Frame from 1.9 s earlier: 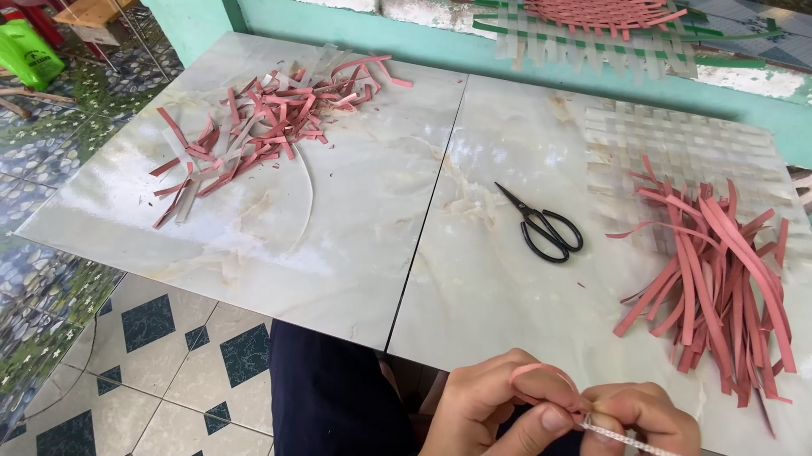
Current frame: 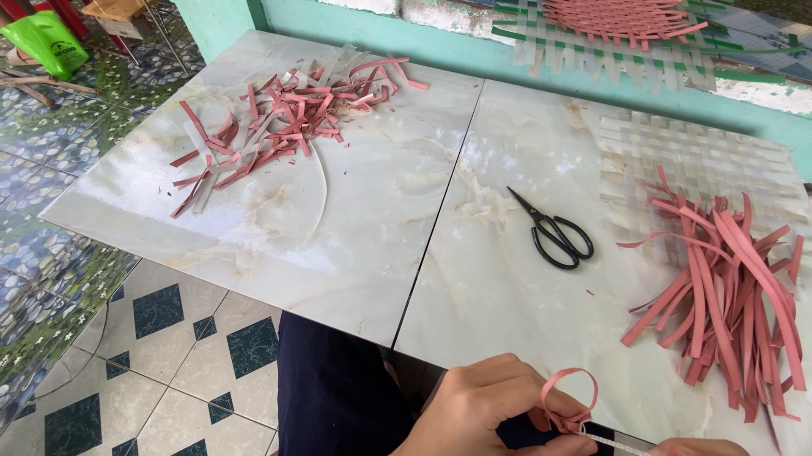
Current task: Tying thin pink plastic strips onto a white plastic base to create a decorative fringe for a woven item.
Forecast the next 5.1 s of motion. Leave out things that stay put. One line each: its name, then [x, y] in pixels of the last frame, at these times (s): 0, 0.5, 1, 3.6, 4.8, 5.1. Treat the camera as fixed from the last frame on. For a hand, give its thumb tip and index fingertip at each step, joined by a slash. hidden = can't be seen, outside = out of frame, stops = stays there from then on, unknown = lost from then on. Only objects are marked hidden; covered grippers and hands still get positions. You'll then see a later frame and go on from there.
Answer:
knotted pink loop with white strip tail: [574, 422] [561, 411] [483, 347] [587, 309] [615, 357] [654, 369]
left hand: [594, 443]/[559, 428] [572, 422]/[574, 411] [496, 359]/[506, 353] [569, 375]/[567, 341] [584, 365]/[580, 383] [569, 378]/[562, 381]

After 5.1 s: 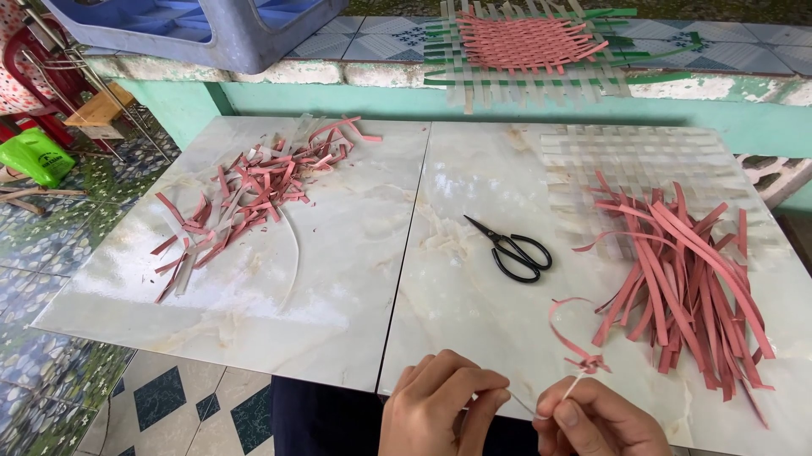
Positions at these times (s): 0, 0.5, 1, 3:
knotted pink loop with white strip tail: [589, 364] [524, 360] [508, 349] [603, 331]
left hand: [508, 387]/[502, 391] [532, 378]/[498, 399] [531, 387]/[523, 391] [525, 364]/[518, 364]
right hand: [554, 400]/[540, 418] [553, 398]/[540, 415] [546, 401]/[532, 384] [620, 386]/[610, 382]

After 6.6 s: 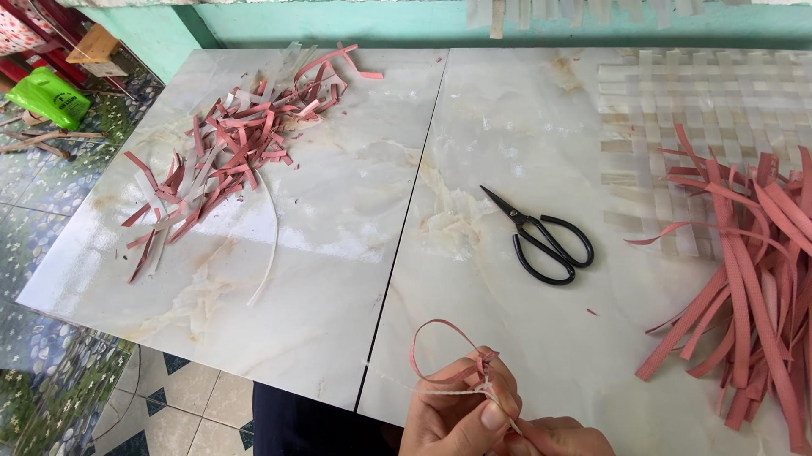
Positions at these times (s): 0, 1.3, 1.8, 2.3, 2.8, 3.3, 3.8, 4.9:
knotted pink loop with white strip tail: [482, 366] [314, 436] outside [351, 436] [368, 437] [377, 428] stops
left hand: [505, 406]/[507, 404] outside outside outside outside outside outside outside
right hand: [511, 423]/outside outside unknown

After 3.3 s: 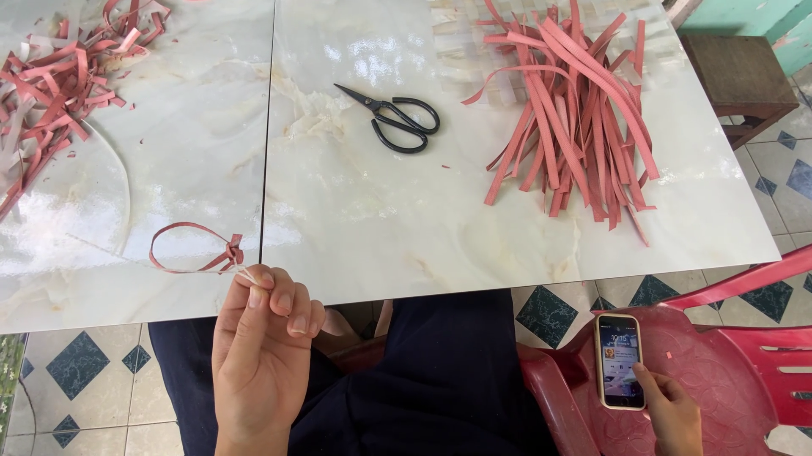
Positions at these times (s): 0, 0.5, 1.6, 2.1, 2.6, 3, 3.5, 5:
right hand: [638, 364]/[638, 377] [638, 365]/[637, 377] [641, 365]/[639, 377] [641, 364]/[639, 377] [643, 363]/[638, 377] [642, 362]/[639, 377] [643, 363]/[639, 377] [605, 340]/[668, 330]

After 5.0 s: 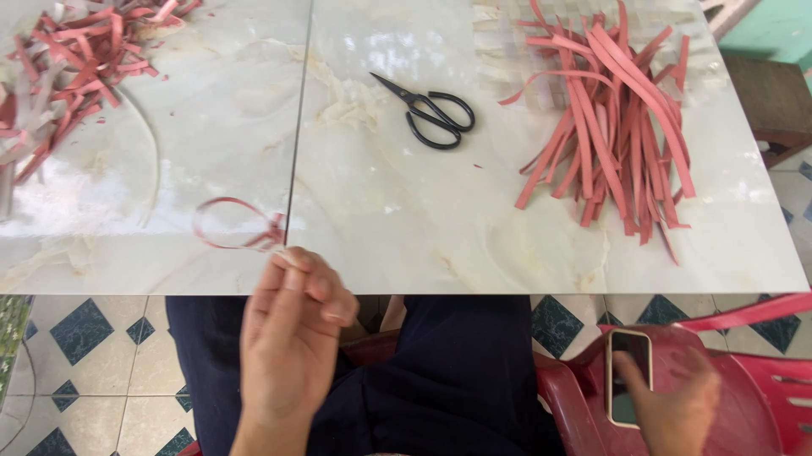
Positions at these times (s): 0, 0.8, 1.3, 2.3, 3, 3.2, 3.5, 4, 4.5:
knotted pink loop with white strip tail: [273, 233] [314, 246] [239, 167] hidden [324, 152] [303, 148] [300, 148] [288, 156] [322, 154]
long thin white plastic strip: [156, 158] [156, 158] [156, 158] [161, 116] [375, 173] [360, 155] [335, 175] [348, 169] [357, 182]
left hand: [304, 277]/[306, 271] [314, 275]/[328, 276] [226, 184]/[240, 188] [126, 169]/[141, 168] [287, 184]/[289, 171] [285, 176]/[297, 177] [279, 174]/[292, 183] [283, 178]/[292, 184] [292, 171]/[291, 159]
right hand: [620, 356]/[685, 352] [371, 288]/[368, 289] [285, 207]/[292, 203] unknown

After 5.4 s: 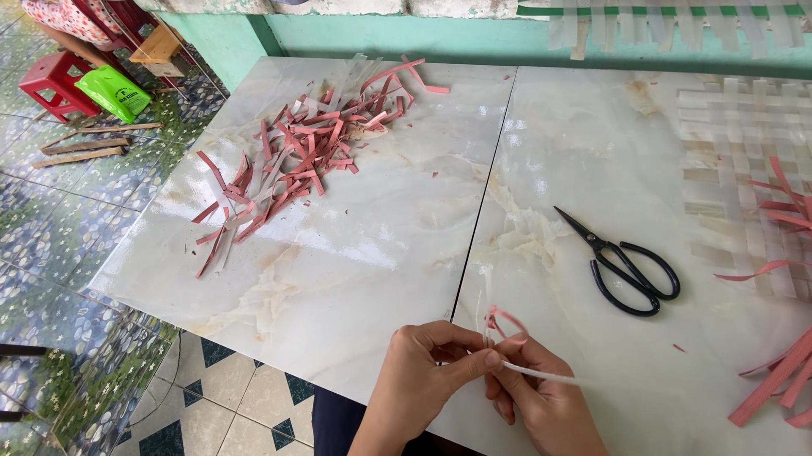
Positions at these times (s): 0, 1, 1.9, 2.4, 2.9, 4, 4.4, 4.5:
knotted pink loop with white strip tail: [492, 329] [495, 347] [495, 343] [500, 349] [464, 367] [449, 357] [475, 364] [485, 366]
long thin white plastic strip: [527, 370] [576, 357] [601, 366] [607, 394] [589, 393] [548, 375] [533, 399] [536, 401]
left hand: [499, 354]/[497, 357] [519, 370]/[513, 395] [520, 376]/[523, 377] [516, 383]/[518, 389] [487, 387]/[495, 395] [465, 381]/[473, 376] [490, 395]/[499, 404] [498, 395]/[506, 402]
right hand: [492, 356]/[485, 373] [550, 360]/[545, 375] [561, 372]/[545, 360] [569, 403]/[552, 372] [792, 427]/[778, 350] [550, 437]/[520, 432] [534, 436]/[521, 378] [540, 426]/[530, 375]

